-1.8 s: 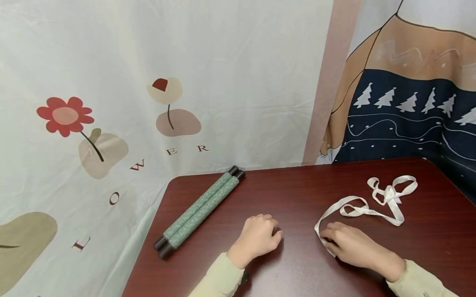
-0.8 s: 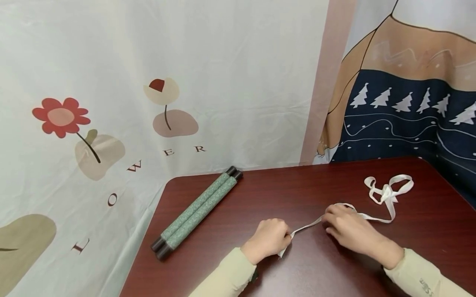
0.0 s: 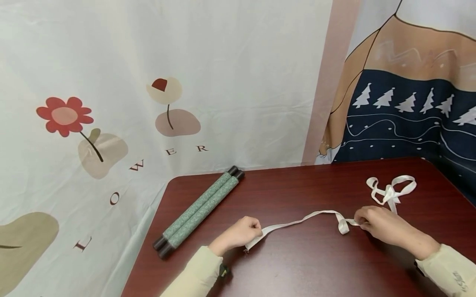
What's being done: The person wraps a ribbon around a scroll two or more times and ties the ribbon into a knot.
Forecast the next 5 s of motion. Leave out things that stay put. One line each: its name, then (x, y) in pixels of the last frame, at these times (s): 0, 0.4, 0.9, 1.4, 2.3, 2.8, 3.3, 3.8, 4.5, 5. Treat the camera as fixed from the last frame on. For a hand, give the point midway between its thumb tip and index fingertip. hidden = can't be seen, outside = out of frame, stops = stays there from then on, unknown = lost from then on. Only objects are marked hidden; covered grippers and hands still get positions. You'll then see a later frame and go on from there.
white satin ribbon: (350, 222) (356, 233) (357, 221) (361, 230) (360, 233) (361, 237) (363, 241) (364, 242) (361, 236) (362, 236)
left hand: (253, 236) (237, 238) (227, 241) (222, 239) (209, 238) (205, 237) (199, 240) (195, 243) (180, 236) (193, 207)
right hand: (354, 227) (368, 227) (382, 220) (387, 230) (402, 237) (404, 237) (405, 239) (413, 241) (406, 233) (406, 234)

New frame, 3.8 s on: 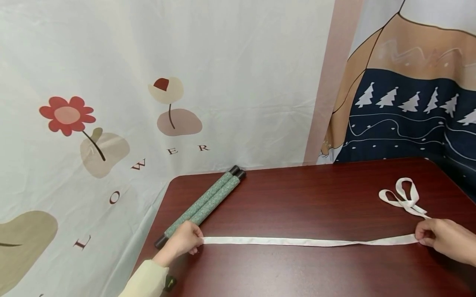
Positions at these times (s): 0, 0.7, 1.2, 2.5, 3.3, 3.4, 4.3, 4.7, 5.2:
green patterned scroll: (202, 210) (202, 210) (202, 210) (206, 206) (211, 201) (215, 201) (256, 210) (271, 217) (288, 221)
left hand: (196, 243) (181, 236) (194, 206) (207, 200) (211, 183) (213, 182) (250, 189) (262, 191) (282, 198)
right hand: (416, 242) (409, 235) stops

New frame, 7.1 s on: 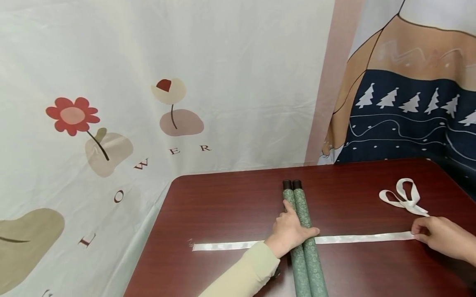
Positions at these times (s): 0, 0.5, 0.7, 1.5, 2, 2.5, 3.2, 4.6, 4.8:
white satin ribbon: (364, 238) (365, 237) (364, 237) (361, 237) (357, 239) (346, 241) (331, 242) (322, 244) (323, 245)
left hand: (295, 214) (279, 228) (274, 239) (268, 244) (257, 231) (239, 220) (209, 215) (178, 221) (178, 219)

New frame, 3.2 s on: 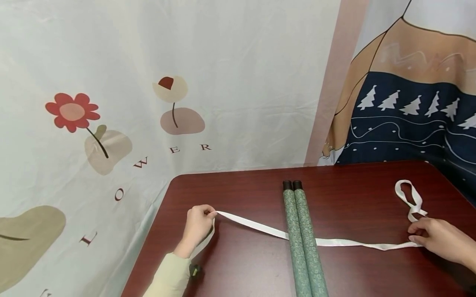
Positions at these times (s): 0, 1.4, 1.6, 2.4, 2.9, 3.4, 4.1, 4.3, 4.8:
white satin ribbon: (331, 243) (323, 245) (323, 245) (323, 245) (323, 245) (323, 243) (325, 236) (325, 233) (323, 226)
left hand: (209, 214) (177, 221) (177, 218) (249, 230) (260, 239) (255, 237) (261, 217) (266, 214) (283, 213)
right hand: (406, 237) (408, 235) (408, 233) (374, 243) (358, 249) (359, 242) (349, 220) (344, 214) (330, 208)

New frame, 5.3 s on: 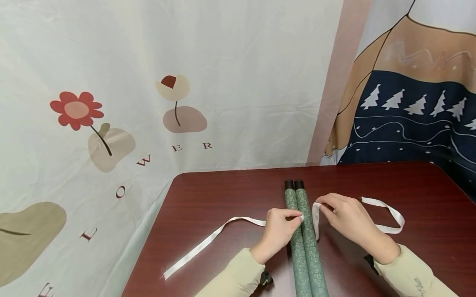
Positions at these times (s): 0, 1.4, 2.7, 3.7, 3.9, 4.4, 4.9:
white satin ribbon: (316, 219) (308, 221) (310, 222) (331, 220) (335, 221) (347, 223) (348, 226)
right hand: (312, 205) (304, 213) (317, 230) (367, 230) (378, 229) (421, 230) (425, 221)

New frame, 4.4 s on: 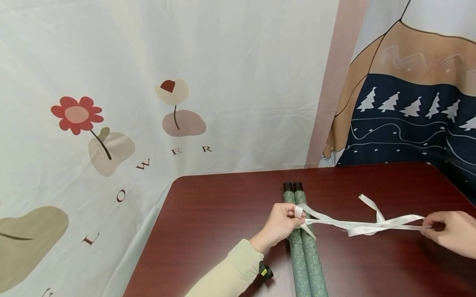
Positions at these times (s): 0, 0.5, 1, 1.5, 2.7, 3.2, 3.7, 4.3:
white satin ribbon: (346, 224) (347, 227) (330, 222) (306, 214) (302, 219) (302, 218) (307, 225) (310, 230)
left hand: (299, 221) (299, 219) (299, 217) (300, 213) (291, 232) (295, 228) (299, 228) (300, 230)
right hand: (419, 230) (423, 221) (333, 223) (298, 226) (302, 221) (301, 224) stops

